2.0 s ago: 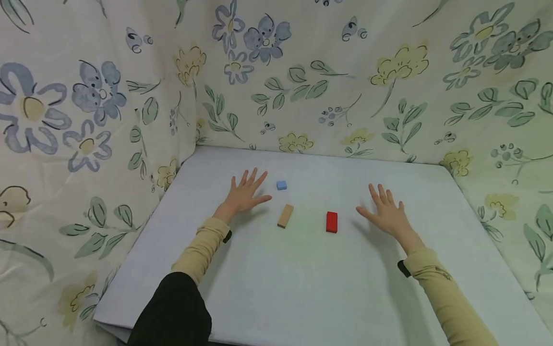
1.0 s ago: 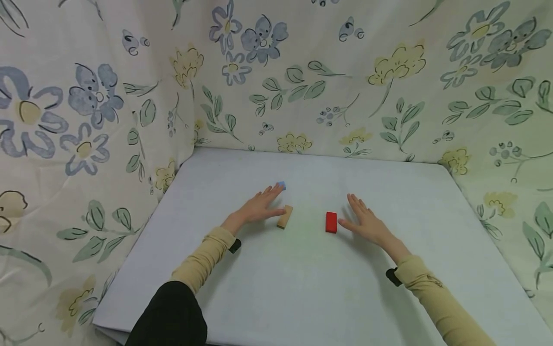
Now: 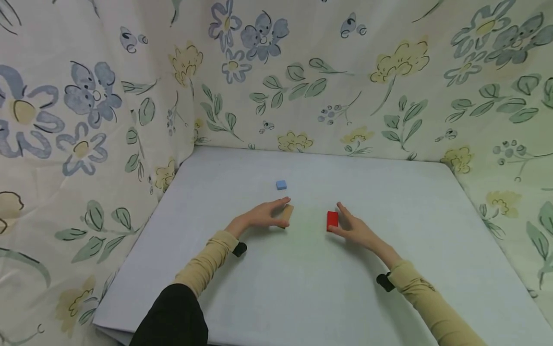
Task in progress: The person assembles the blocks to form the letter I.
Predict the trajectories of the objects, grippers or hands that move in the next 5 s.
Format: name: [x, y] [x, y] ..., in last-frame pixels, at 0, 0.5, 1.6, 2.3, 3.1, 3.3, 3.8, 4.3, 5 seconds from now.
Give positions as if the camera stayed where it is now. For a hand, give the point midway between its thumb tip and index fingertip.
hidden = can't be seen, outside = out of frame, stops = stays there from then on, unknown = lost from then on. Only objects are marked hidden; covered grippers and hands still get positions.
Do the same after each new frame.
red rectangular block: [333, 221] [333, 221] [333, 221] [331, 222] [329, 209] [329, 207] [326, 204] [322, 205] [316, 213]
right hand: [334, 216] [333, 220] [336, 223] [336, 223] [333, 210] [333, 207] [330, 205] [326, 205] [320, 213]

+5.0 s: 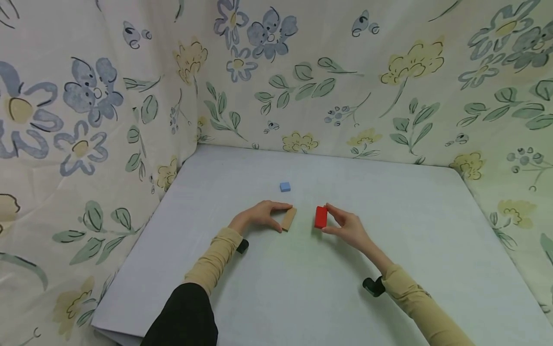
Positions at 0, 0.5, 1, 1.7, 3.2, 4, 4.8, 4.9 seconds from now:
red rectangular block: [321, 217] [319, 222] [316, 225] stops
right hand: [325, 218] [322, 222] [319, 226] [317, 228] [317, 229] [317, 229] [318, 223] [319, 223]

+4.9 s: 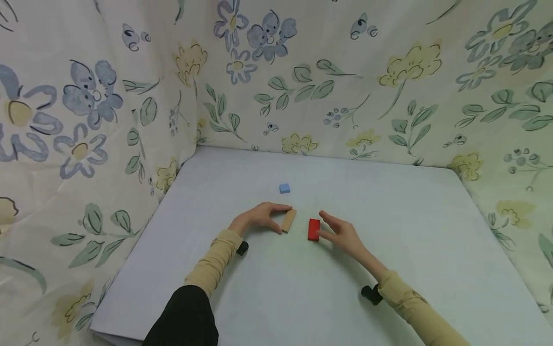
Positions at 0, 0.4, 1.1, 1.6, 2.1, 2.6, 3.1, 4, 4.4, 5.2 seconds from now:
natural wood rectangular block: [289, 220] [289, 220] [289, 220] [290, 221] [289, 218] [289, 210] [298, 207] [306, 199] [306, 192] [316, 197]

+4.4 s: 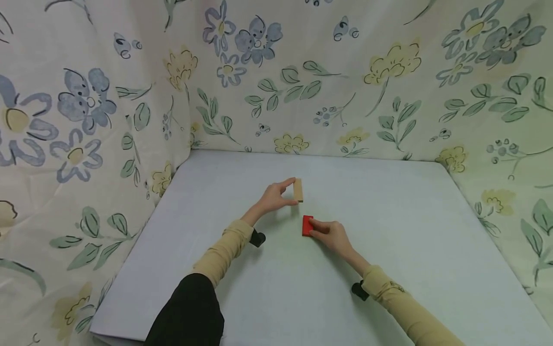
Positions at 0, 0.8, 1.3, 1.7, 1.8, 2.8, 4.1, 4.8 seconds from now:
natural wood rectangular block: [298, 189] [308, 194] [309, 199] [309, 202] stops
left hand: [297, 191] [307, 194] [308, 200] [308, 202] stops

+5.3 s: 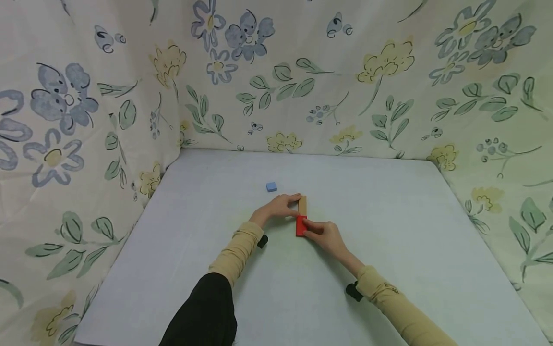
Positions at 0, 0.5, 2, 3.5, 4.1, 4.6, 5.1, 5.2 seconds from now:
left hand: [301, 206] [301, 206] [302, 206] [301, 208] [301, 199] [281, 179] [268, 184] [269, 185]

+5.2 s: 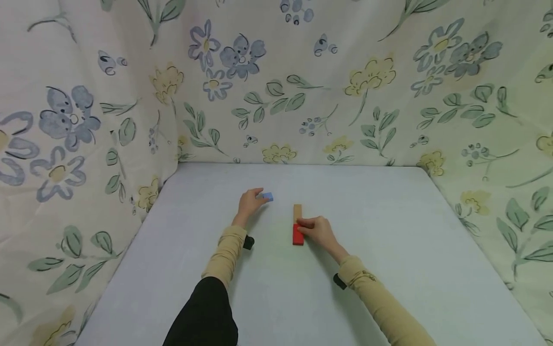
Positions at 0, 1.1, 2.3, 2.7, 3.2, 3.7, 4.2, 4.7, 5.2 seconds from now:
small blue square block: [268, 196] [268, 196] [284, 201] [290, 197] [296, 193] [298, 187] [299, 194] stops
left hand: [265, 194] [265, 198] [281, 201] [288, 197] [293, 192] [296, 186] [296, 192] stops

